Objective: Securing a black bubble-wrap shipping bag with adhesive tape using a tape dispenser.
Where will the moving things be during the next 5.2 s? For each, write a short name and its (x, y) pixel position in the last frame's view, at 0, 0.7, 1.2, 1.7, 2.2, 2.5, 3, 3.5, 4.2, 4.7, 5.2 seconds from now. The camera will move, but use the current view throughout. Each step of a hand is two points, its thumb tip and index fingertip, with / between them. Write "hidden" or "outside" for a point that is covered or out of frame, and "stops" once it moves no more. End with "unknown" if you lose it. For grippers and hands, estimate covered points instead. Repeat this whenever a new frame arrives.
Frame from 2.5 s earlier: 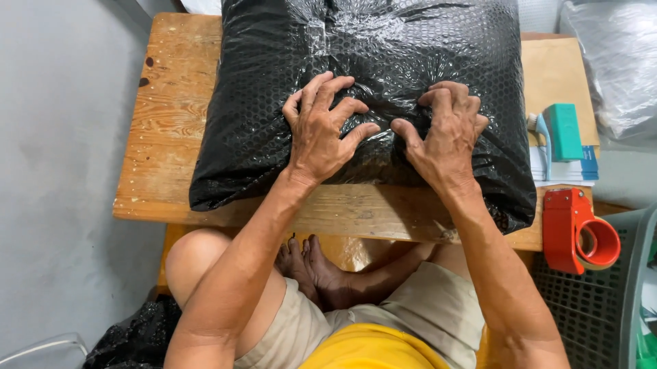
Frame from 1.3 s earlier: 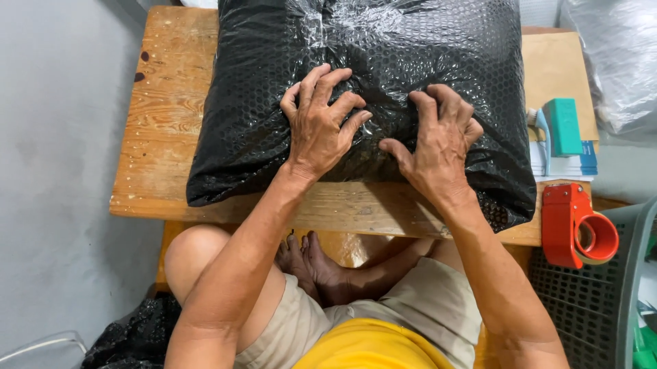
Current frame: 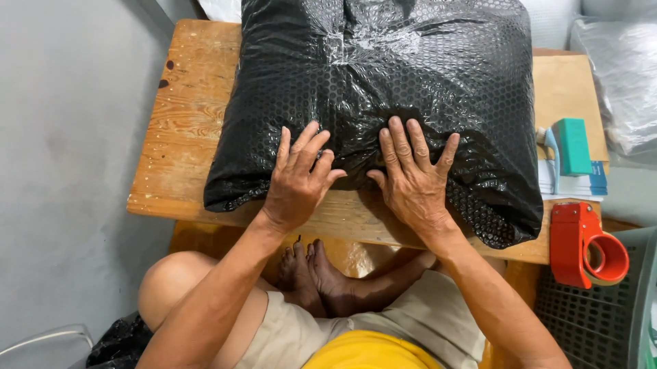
black bubble-wrap shipping bag: (382, 103) (381, 102) (381, 106) (382, 107) (383, 97) (385, 93) (389, 92) (384, 93) (382, 97) (380, 98) (376, 98)
left hand: (348, 169)/(330, 150) (328, 168)/(325, 171) (324, 173)/(327, 173) (313, 168)/(311, 157) (313, 160)/(310, 155) (356, 159)/(354, 151) (494, 185)/(485, 189) (485, 168)/(488, 171) (483, 175)/(474, 171) (481, 185)/(470, 178) (481, 179)/(477, 169)
right hand: (365, 167)/(381, 128) (356, 171)/(371, 134) (340, 165)/(344, 171) (337, 153)/(343, 150) (452, 179)/(454, 165) (509, 214)/(508, 197) (492, 213)/(512, 191) (505, 207)/(538, 192) (494, 223)/(518, 202) (528, 205)/(517, 224) (523, 202)/(516, 219)

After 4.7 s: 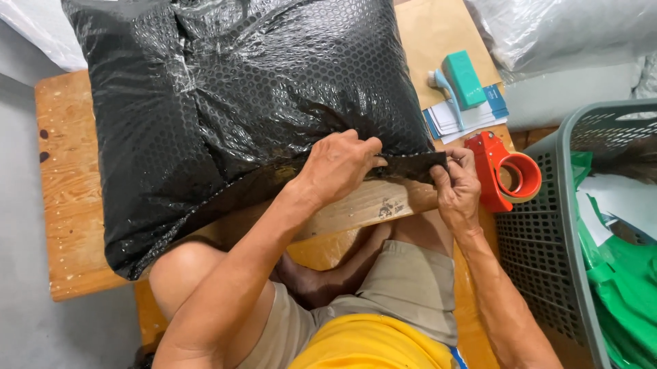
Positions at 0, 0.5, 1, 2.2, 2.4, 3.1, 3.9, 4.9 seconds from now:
black bubble-wrap shipping bag: (248, 109) (246, 109) (249, 111) (254, 101) (255, 102) (259, 104) (243, 106) (218, 111)
left hand: (380, 161)/(368, 158) (378, 154)/(373, 145) (397, 137)/(383, 136) (413, 180)/(430, 136) (419, 180)/(429, 126) (349, 150)/(318, 86) (147, 231)/(82, 179) (158, 254)/(102, 200)
right hand: (434, 163)/(434, 183) (432, 160)/(433, 178) (442, 144)/(436, 153) (436, 144)/(432, 155) (438, 143)/(431, 154) (442, 143)/(436, 157) (247, 249)/(250, 215) (162, 234)/(170, 234)

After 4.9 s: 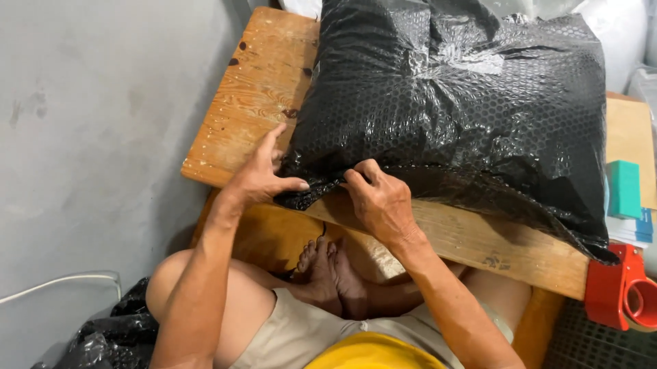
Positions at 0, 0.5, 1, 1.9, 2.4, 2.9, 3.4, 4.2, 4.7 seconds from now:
left hand: (306, 189)/(283, 122) (309, 190)/(295, 172) (293, 161)/(283, 155) (304, 178)/(297, 173) (388, 182)/(389, 132) (392, 180)/(386, 148) (408, 210)/(397, 184) (329, 184)/(328, 168) (305, 151)/(293, 147)
right hand: (346, 176)/(348, 179) (334, 157)/(340, 157) (351, 181)/(358, 174) (381, 183)/(385, 192) (400, 203)/(391, 195) (399, 200)/(390, 195) (399, 195)/(392, 186) (384, 157)/(385, 154) (375, 143)/(387, 146)

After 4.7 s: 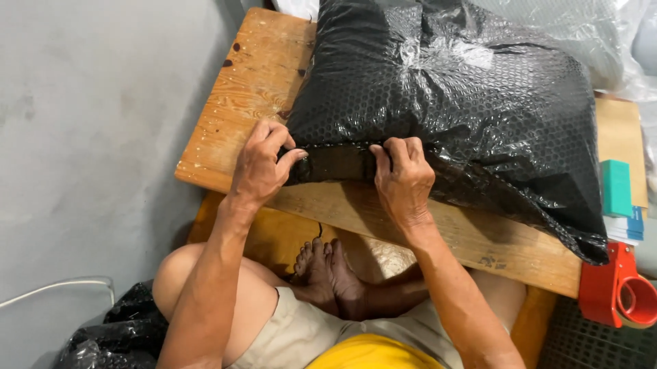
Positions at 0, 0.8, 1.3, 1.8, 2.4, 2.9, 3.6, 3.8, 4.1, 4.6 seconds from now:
black bubble-wrap shipping bag: (447, 106) (444, 113) (450, 112) (444, 120) (441, 118) (440, 123) (488, 148) stops
red tape dispenser: (614, 288) (614, 288) (614, 288) (614, 288) (614, 288) (614, 288) (543, 323) (482, 336) (445, 336) (422, 330)
left hand: (304, 152)/(293, 148) (278, 156)/(289, 153) (288, 152)/(283, 151) (276, 153)/(279, 160) (263, 141)/(258, 139) (258, 140)/(256, 135) (235, 137)/(228, 139) (351, 220)/(354, 219) (425, 287)/(439, 285) (419, 307)/(421, 285)
right hand: (373, 143)/(385, 147) (380, 151)/(391, 147) (379, 137)/(403, 101) (389, 135)/(411, 97) (419, 222)/(463, 184) (587, 330)/(624, 332) (537, 328)/(533, 322) (477, 348)/(477, 337) (442, 351)/(441, 333) (421, 345)/(418, 331)

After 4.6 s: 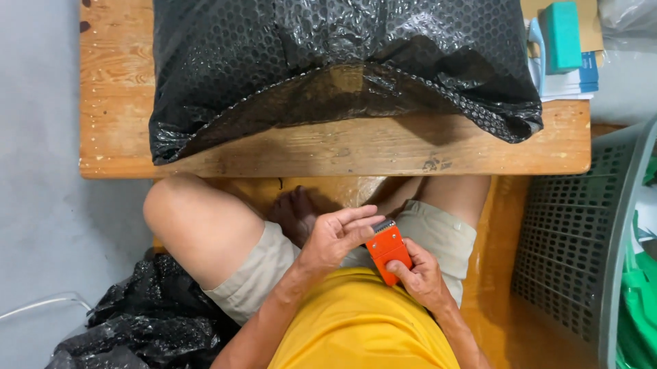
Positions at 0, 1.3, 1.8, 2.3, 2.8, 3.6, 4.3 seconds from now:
red tape dispenser: (388, 251) (382, 248) (382, 250) (382, 255) (383, 256) (381, 241) (434, 231)
left hand: (368, 235)/(373, 210) (361, 216)/(360, 202) (362, 215)/(360, 200) (353, 208)/(351, 194) (344, 201)/(343, 191) (364, 209)/(361, 191) (453, 307)/(480, 312)
right hand: (390, 265)/(386, 253) (375, 276)/(388, 265) (377, 279)/(385, 259) (376, 284)/(387, 250) (378, 282)/(385, 259) (370, 265)/(389, 249) (415, 250)/(424, 242)

